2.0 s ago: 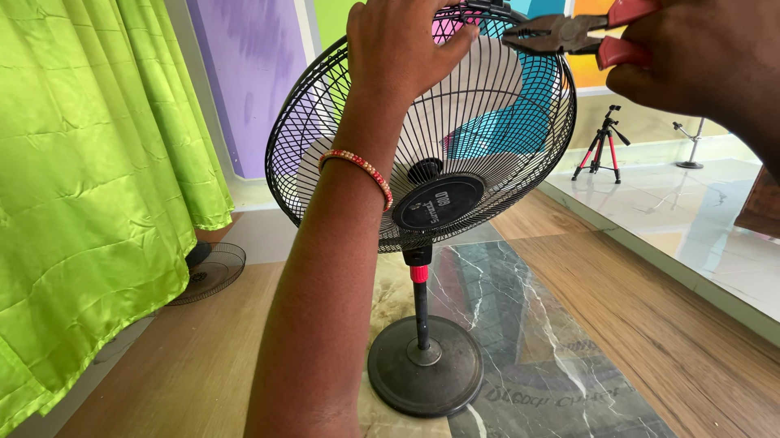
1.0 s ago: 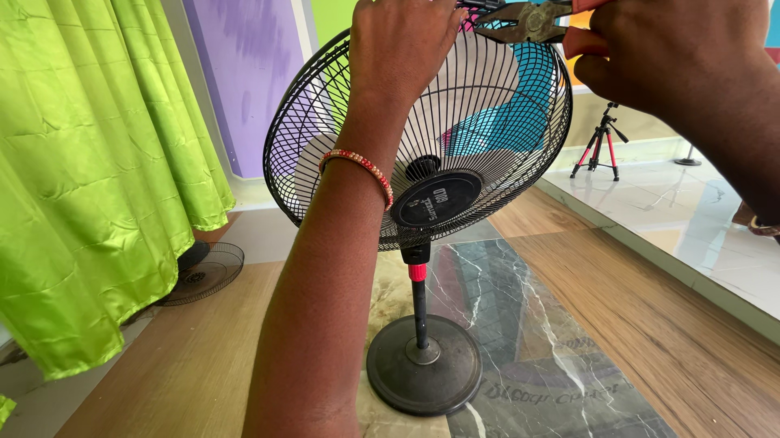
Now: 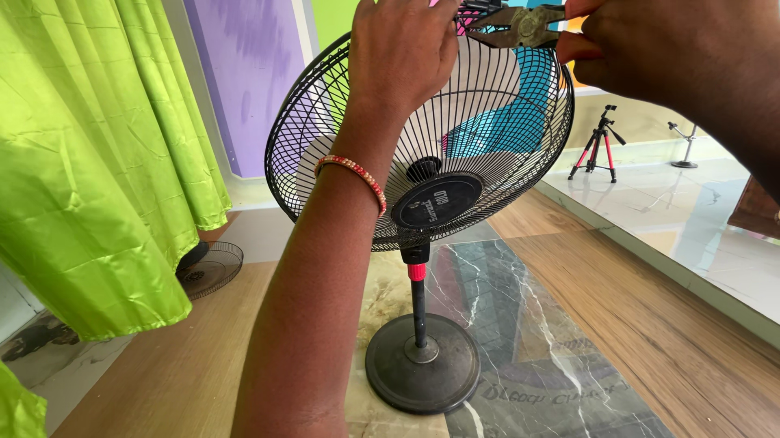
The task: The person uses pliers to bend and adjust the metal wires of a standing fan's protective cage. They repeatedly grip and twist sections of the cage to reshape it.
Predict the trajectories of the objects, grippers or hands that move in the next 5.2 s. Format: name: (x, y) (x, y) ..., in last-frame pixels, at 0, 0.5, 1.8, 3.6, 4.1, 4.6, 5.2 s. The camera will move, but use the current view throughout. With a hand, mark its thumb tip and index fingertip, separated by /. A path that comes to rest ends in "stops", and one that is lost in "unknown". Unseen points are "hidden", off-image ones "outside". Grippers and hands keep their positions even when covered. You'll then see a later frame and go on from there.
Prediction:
red-handled pliers: (561, 26) (574, 15) (550, 14) (523, 89) (549, 39) (604, 27) (609, 43)
left hand: (447, 21)/outside (463, 21)/(453, 1) (474, 18)/(454, 5) unknown
right hand: (590, 72)/(597, 55) (586, 69)/(607, 54) (576, 62)/(582, 43) (519, 131)/(542, 132) (577, 81)/(619, 80) (618, 75)/(636, 65) (613, 83)/(650, 82)

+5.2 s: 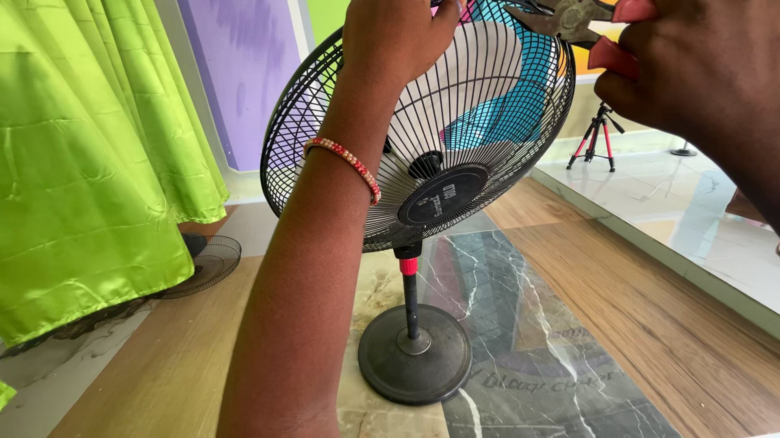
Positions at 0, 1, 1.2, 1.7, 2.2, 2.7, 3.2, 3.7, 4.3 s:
red-handled pliers: (602, 27) outside (606, 14) (585, 24) (561, 29) (576, 29) (571, 32) (563, 23) (559, 18)
left hand: outside/(438, 4) (455, 14)/outside (452, 12)/outside (456, 17)/(456, 0) (458, 24)/(460, 5) (454, 23)/(455, 6) (455, 30)/(454, 9) (496, 55)/(453, 4) (494, 53)/(452, 8)
right hand: (606, 68)/(643, 67) (600, 46)/(640, 19) (613, 51)/(658, 29) (587, 63)/(633, 41) (567, 64)/(605, 38) (577, 70)/(625, 44) (573, 73)/(619, 36) (573, 65)/(601, 25) (572, 60)/(577, 32)

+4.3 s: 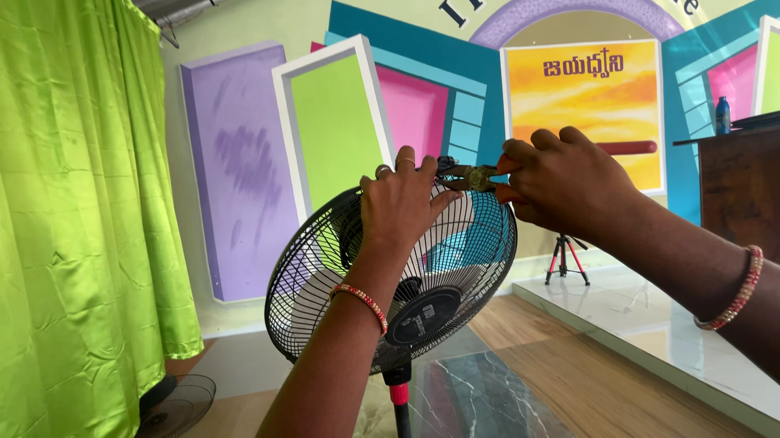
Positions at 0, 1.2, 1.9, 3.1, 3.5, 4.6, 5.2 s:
red-handled pliers: (500, 179) (497, 178) (505, 181) (523, 198) (515, 198) (505, 193) (505, 189)
right hand: (514, 208)/(514, 188) (506, 199)/(505, 153) (520, 206)/(513, 152) (511, 238)/(535, 148) (511, 236)/(526, 151) (510, 229)/(508, 172) (511, 216)/(499, 166)

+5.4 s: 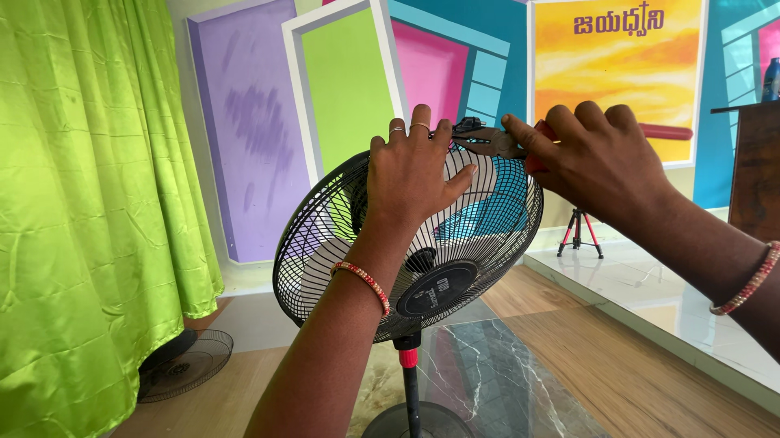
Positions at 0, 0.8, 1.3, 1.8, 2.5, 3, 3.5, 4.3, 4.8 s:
red-handled pliers: (529, 146) (528, 160) (523, 200) (492, 217) (479, 247) (473, 266) (482, 274) (500, 234) (510, 240)
black standing fan with wire cage: (420, 262) (421, 260) (424, 263) (423, 266) (420, 275) (423, 276) (432, 277) (426, 263) (433, 255)
left hand: (469, 169)/(434, 126) (476, 173)/(444, 122) (473, 159)/(458, 125) (459, 155)/(463, 129) (448, 157)/(449, 146) (444, 161)/(440, 155) (459, 156)/(451, 154) (457, 133)/(444, 132) (473, 141)/(451, 121)
right hand: (536, 179)/(513, 119) (516, 180)/(517, 143) (522, 190)/(515, 220) (518, 205)/(462, 207) (510, 249)/(464, 235) (503, 276)/(457, 259) (517, 276)/(464, 269) (515, 234)/(504, 240) (526, 231)/(517, 250)

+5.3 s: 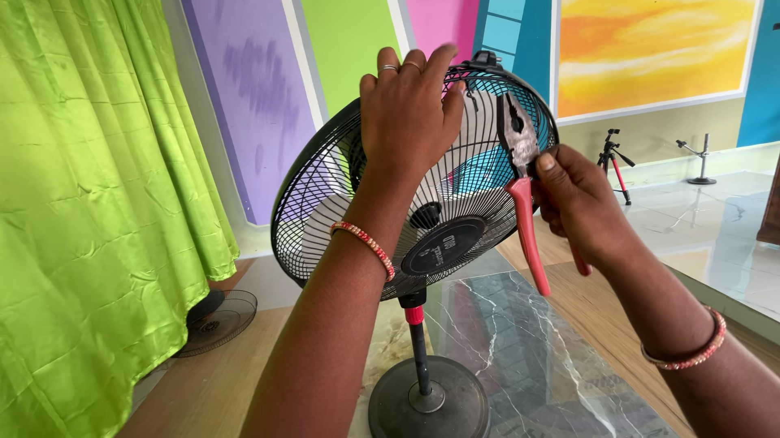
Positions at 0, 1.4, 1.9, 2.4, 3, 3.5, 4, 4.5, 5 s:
red-handled pliers: (528, 176) (477, 174) (489, 172) (539, 154) (561, 127) (558, 123) (560, 126) (567, 121) (514, 54)
left hand: (457, 83)/(443, 58) (474, 101)/(453, 111) (472, 97)/(445, 108) (447, 89)/(449, 77) (457, 66)/(464, 61) (462, 65)/(462, 63) (465, 72)/(465, 66) (477, 75)/(464, 63) (464, 51)/(457, 56)
right hand: (544, 156)/(532, 183) (452, 230)/(486, 198) (474, 212)/(491, 174) (529, 200)/(541, 167) (559, 179)/(567, 142) (557, 173)/(564, 135) (554, 173)/(565, 132) (540, 138)/(551, 133) (492, 82)/(500, 67)

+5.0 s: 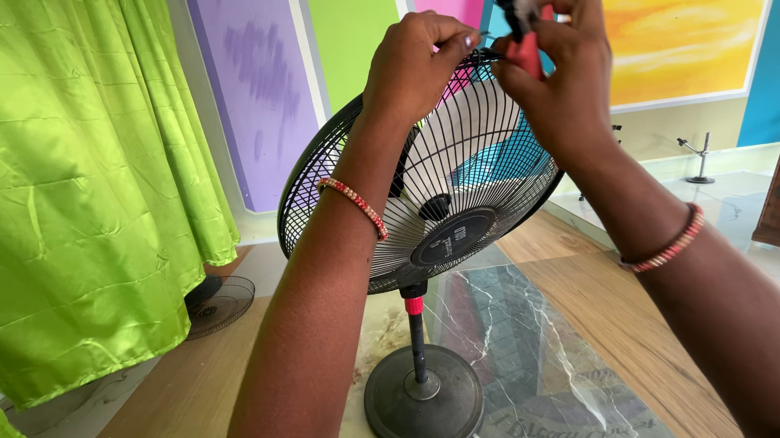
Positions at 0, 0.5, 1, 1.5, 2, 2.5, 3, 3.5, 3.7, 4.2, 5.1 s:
red-handled pliers: (528, 43) (507, 42) (499, 30) (523, 30) (526, 28) (538, 37) (542, 37) (545, 29) (542, 48) (546, 29) (543, 46)
left hand: (477, 38)/(469, 43) (476, 45)/(477, 39) (471, 44)/(475, 34) (475, 42)/(478, 35) (481, 46)/(476, 48) (490, 50)/(484, 44) (467, 48)/(483, 41) (476, 46)/(485, 45) (480, 42)/(483, 47) (477, 35)/(479, 32) (487, 54)/(483, 54)
right hand: (504, 70)/(513, 55) (483, 72)/(499, 66) (481, 64)/(483, 46) (494, 51)/(503, 43) (503, 49)/(521, 58) (508, 53)/(527, 58) (519, 56)/(533, 61) (511, 54)/(519, 39) (510, 70)/(513, 68) (520, 49)/(518, 48) (512, 72)/(546, 70)

